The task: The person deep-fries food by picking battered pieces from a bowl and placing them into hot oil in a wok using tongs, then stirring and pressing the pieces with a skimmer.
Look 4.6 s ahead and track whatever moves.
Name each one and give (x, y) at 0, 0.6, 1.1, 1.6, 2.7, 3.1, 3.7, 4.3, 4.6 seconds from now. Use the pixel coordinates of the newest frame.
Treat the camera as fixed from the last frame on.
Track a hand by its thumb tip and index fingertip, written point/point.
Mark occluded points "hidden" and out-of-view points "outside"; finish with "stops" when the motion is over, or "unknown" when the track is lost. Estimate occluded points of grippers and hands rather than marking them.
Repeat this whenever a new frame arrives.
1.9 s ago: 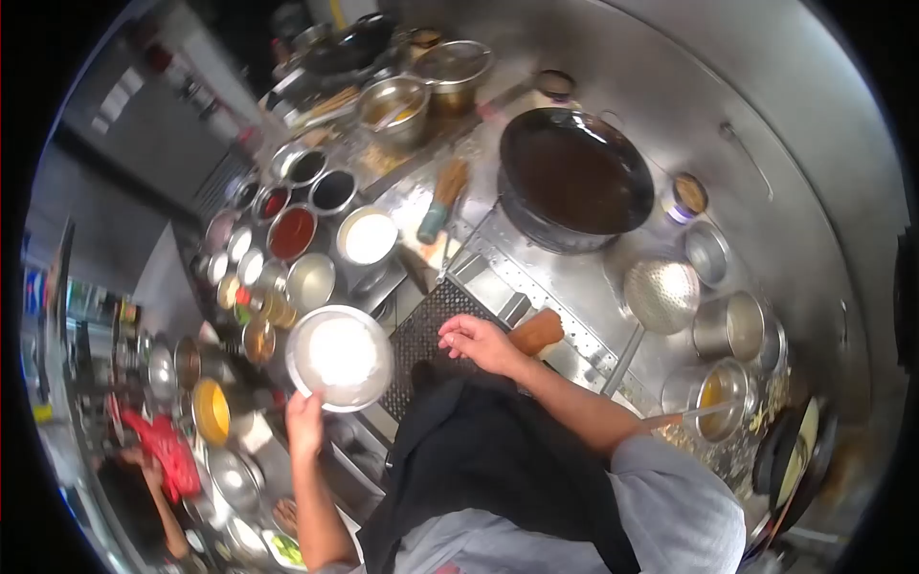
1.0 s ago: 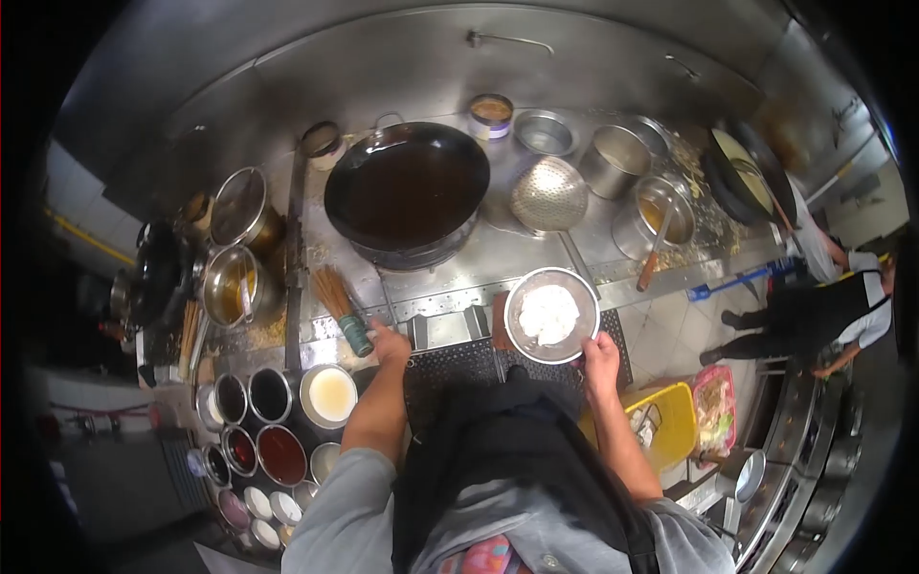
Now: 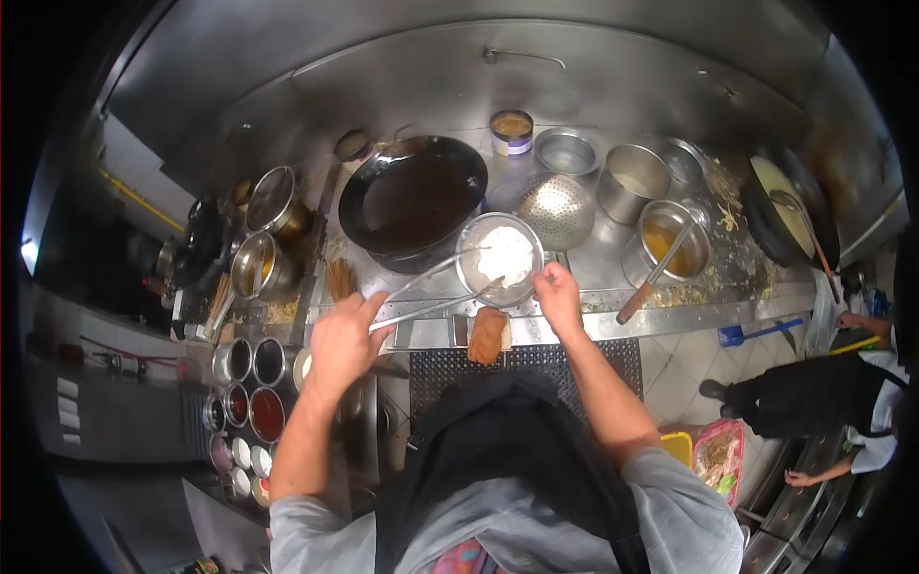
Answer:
steel batter bowl: (500, 258) (484, 261) (468, 246) (462, 240) (503, 259) (491, 257) (477, 244) (501, 255) (508, 255)
long metal tongs: (428, 293) (393, 265) (354, 237) (316, 191) (399, 230) (426, 260) (367, 208) (382, 217) (387, 207)
left hand: (389, 331)/(383, 298) (348, 281)/(356, 256) (305, 259)/(310, 233) (264, 225)/(265, 197) (357, 248)/(360, 221) (385, 271)/(394, 247) (317, 236)/(318, 209) (363, 240)/(361, 224) (356, 231)/(354, 208)
right hand: (534, 275)/(543, 284) (517, 280)/(523, 294) (500, 265)/(503, 275) (491, 256)/(495, 264) (533, 277)/(535, 288) (526, 273)/(529, 285) (509, 259)/(511, 268) (529, 273)/(531, 285) (536, 274)/(538, 286)

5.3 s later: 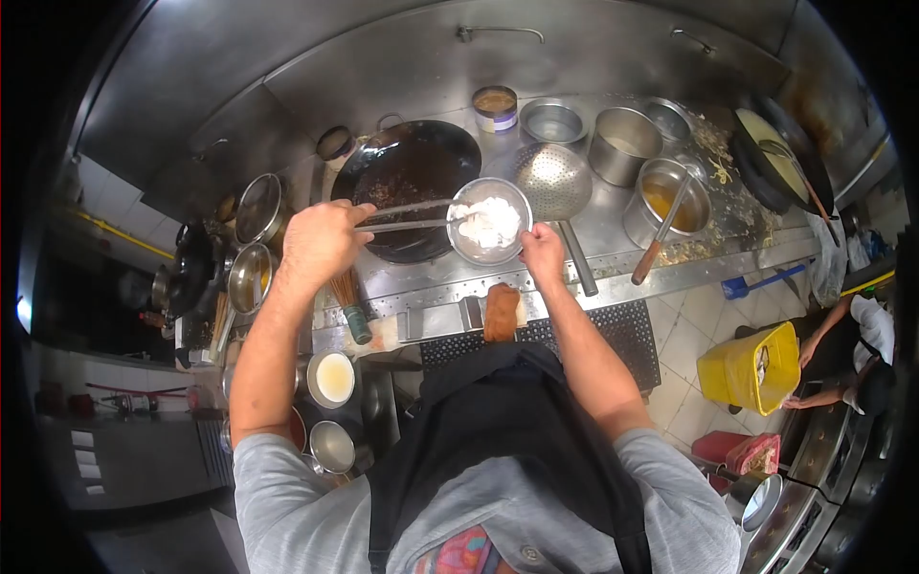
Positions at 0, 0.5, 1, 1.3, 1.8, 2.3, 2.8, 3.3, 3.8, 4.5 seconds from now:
steel batter bowl: (490, 221) (481, 221) (520, 235) (534, 238) (520, 227) (507, 219) (488, 216) (506, 225) (499, 221) (485, 215)
long metal tongs: (405, 217) (357, 177) (386, 178) (373, 163) (482, 233) (425, 218) (337, 177) (355, 206) (450, 232) (344, 173)
left hand: (367, 241)/(370, 212) (310, 211)/(309, 184) (371, 197)/(364, 184) (349, 192)/(342, 175) (446, 249)/(451, 220) (376, 244)/(381, 215) (287, 223)/(281, 194) (336, 239)/(327, 220) (408, 253)/(411, 226) (304, 204)/(302, 181)
right hand: (524, 233)/(528, 244) (514, 232)/(519, 242) (550, 251)/(554, 262) (566, 255)/(568, 267) (555, 243)/(558, 255) (541, 235)/(543, 246) (520, 228)/(524, 238) (537, 238)/(540, 249) (532, 234)/(537, 246) (517, 228)/(521, 238)

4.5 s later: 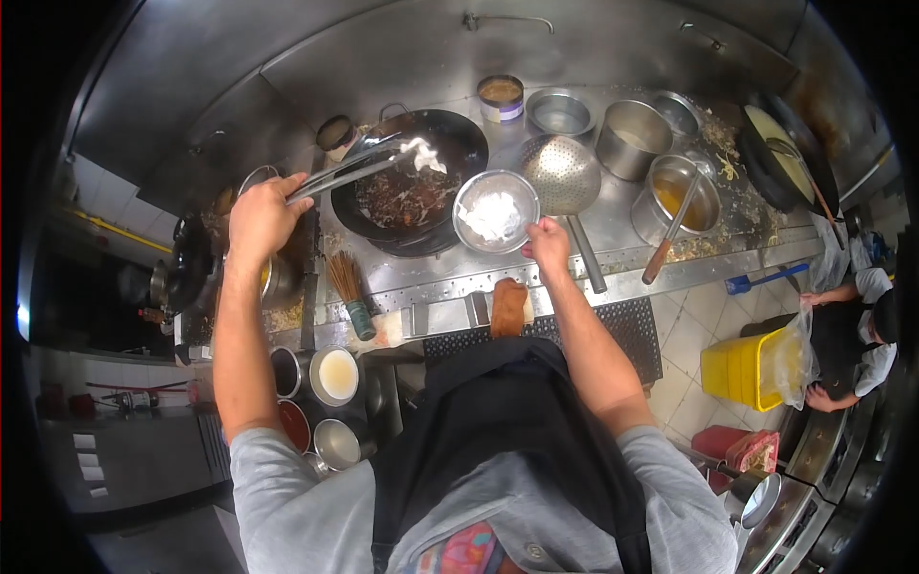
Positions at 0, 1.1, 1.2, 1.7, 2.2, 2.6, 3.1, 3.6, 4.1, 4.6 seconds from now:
steel batter bowl: (495, 211) (530, 222) (532, 224) (520, 218) (511, 217) (500, 210) (492, 203) (503, 209) (552, 243) (545, 237)
long metal tongs: (349, 168) (361, 188) (363, 188) (464, 231) (423, 216) (399, 187) (358, 138) (327, 98) (379, 144) (345, 168)
left hand: (306, 202)/(303, 178) (345, 216)/(333, 204) (346, 216)/(334, 204) (425, 247)/(428, 219) (383, 237)/(385, 210) (341, 217)/(343, 185) (294, 177)/(293, 143) (272, 133)/(267, 107) (361, 164)/(353, 154) (332, 194)/(318, 191)
right hand: (528, 225)/(532, 235) (562, 239)/(565, 250) (564, 241)/(565, 251) (552, 233)/(557, 244) (546, 230)/(550, 242) (536, 223)/(540, 232) (527, 215)/(530, 223) (535, 222)/(538, 230) (584, 261)/(587, 275) (579, 256)/(581, 266)

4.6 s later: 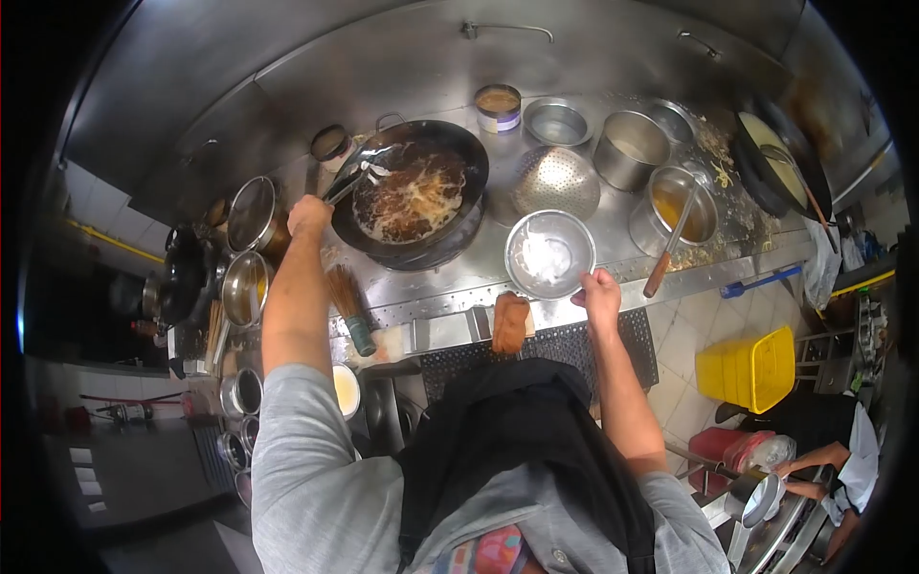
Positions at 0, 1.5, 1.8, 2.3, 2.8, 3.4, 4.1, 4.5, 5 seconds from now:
steel batter bowl: (550, 254) (536, 262) (535, 256) (532, 253) (521, 233) (583, 253) (641, 379) (668, 531) outside
long metal tongs: (345, 182) (337, 222) (414, 231) (450, 238) (385, 173) (365, 152) (500, 292) (508, 295) (456, 302)
left hand: (332, 208)/(317, 206) (314, 252)/(305, 236) (367, 270)/(368, 231) (410, 259)/(417, 232) (345, 201)/(347, 172) (353, 187)/(339, 171) (489, 361)/(487, 331) (475, 377)/(474, 346) (439, 367)/(432, 354)
right hand: (584, 272)/(586, 282) (571, 269)/(575, 283) (566, 259)/(569, 274) (560, 250)/(566, 255) (546, 238)/(553, 250) (602, 266)/(603, 279) (626, 366)/(622, 370) (643, 541)/(641, 538) (633, 527)/(635, 521)

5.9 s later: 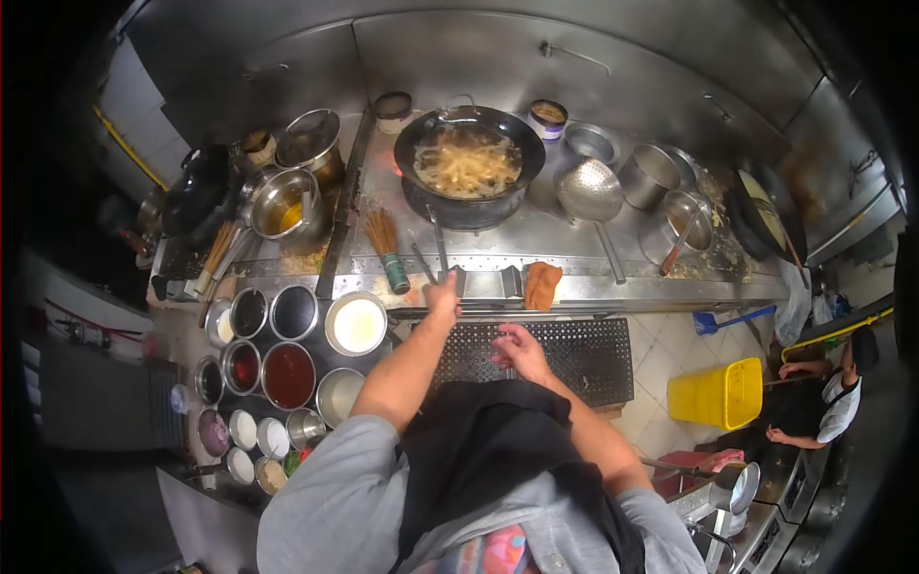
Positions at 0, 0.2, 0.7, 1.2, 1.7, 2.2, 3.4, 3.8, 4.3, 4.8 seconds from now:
long metal tongs: (432, 253) (422, 259) (415, 255) (418, 266) stops
fine mesh skimmer: (307, 138) (307, 138) (307, 138) (307, 138) (307, 138) (307, 138) (307, 138) (307, 138) (313, 132) (397, 125)
left hand: (453, 272)/(447, 285) (436, 282)/(414, 280) (426, 286)/(400, 276) (429, 309)/(428, 305) (423, 404)/(426, 404) (405, 432)/(400, 427) (308, 249)/(313, 250) (297, 211)/(287, 218) (319, 205)/(323, 203) (379, 211)/(378, 199)
right hand: (502, 341)/(500, 332) (545, 375)/(551, 363) (565, 452)/(572, 448) (579, 406)/(580, 405) (609, 363)/(605, 367) (541, 328)/(545, 323) (561, 391)/(562, 387) (562, 404)/(567, 402) (558, 411)/(562, 410) (588, 394)/(585, 395)

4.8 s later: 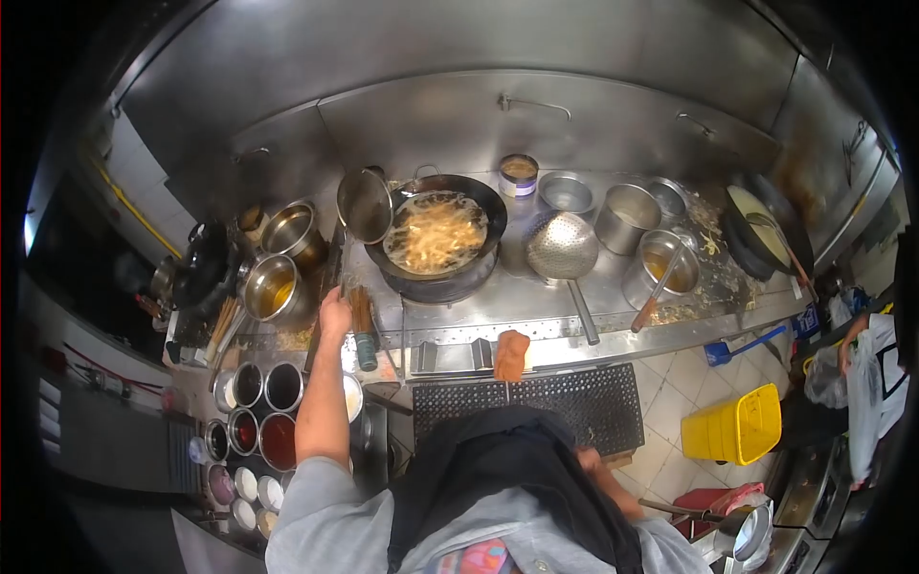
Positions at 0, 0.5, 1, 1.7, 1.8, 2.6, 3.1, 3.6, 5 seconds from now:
fine mesh skimmer: (365, 205) (377, 219) (459, 227) (447, 203) (432, 197) (372, 212) (383, 216) (373, 212) (426, 211)
left hand: (342, 299)/(342, 287) (369, 320)/(367, 306) (395, 353)/(394, 333) (397, 320)/(395, 302) (390, 317)/(387, 299) (359, 311)/(354, 300) (364, 316)/(361, 304) (359, 315)/(355, 303) (391, 301)/(393, 285)
right hand: (571, 455)/(570, 455) (587, 489)/(583, 492) (582, 460)/(579, 462) (589, 462)/(587, 468) (589, 463)/(587, 468) (585, 461)/(583, 466) (587, 464)/(585, 468) stops

